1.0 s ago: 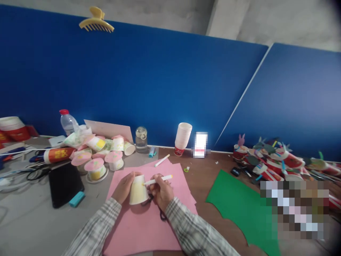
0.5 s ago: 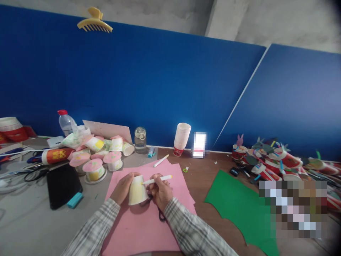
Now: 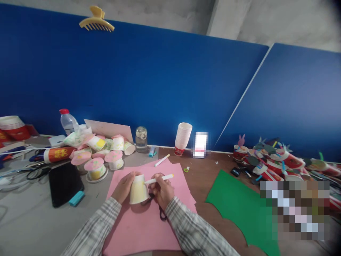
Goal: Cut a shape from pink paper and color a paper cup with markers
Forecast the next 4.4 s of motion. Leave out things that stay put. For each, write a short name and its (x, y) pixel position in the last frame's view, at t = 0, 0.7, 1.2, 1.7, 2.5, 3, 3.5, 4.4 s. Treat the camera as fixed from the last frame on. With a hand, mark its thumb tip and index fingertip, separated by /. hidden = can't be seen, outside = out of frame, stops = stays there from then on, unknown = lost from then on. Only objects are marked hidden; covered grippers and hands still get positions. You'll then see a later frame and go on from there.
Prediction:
right hand: (157, 175)/(154, 179) (153, 179)/(154, 184) (155, 177)/(154, 183) (155, 177)/(155, 183) (152, 180)/(154, 186) (154, 178)/(154, 184) (155, 177)/(154, 183) (157, 175)/(154, 180)

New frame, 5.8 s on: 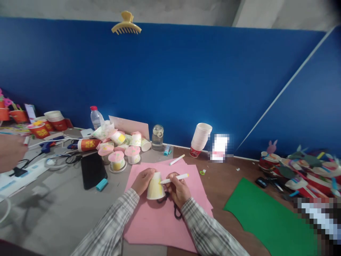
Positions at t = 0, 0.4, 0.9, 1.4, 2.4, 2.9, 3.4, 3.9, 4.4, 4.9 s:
right hand: (171, 174)/(170, 178) (171, 174)/(170, 178) (172, 174)/(170, 177) (173, 174)/(170, 176) (170, 176)/(169, 181) (169, 177)/(169, 183) (167, 180)/(169, 184) (168, 179)/(168, 183) (167, 180)/(167, 184) (169, 177)/(169, 183)

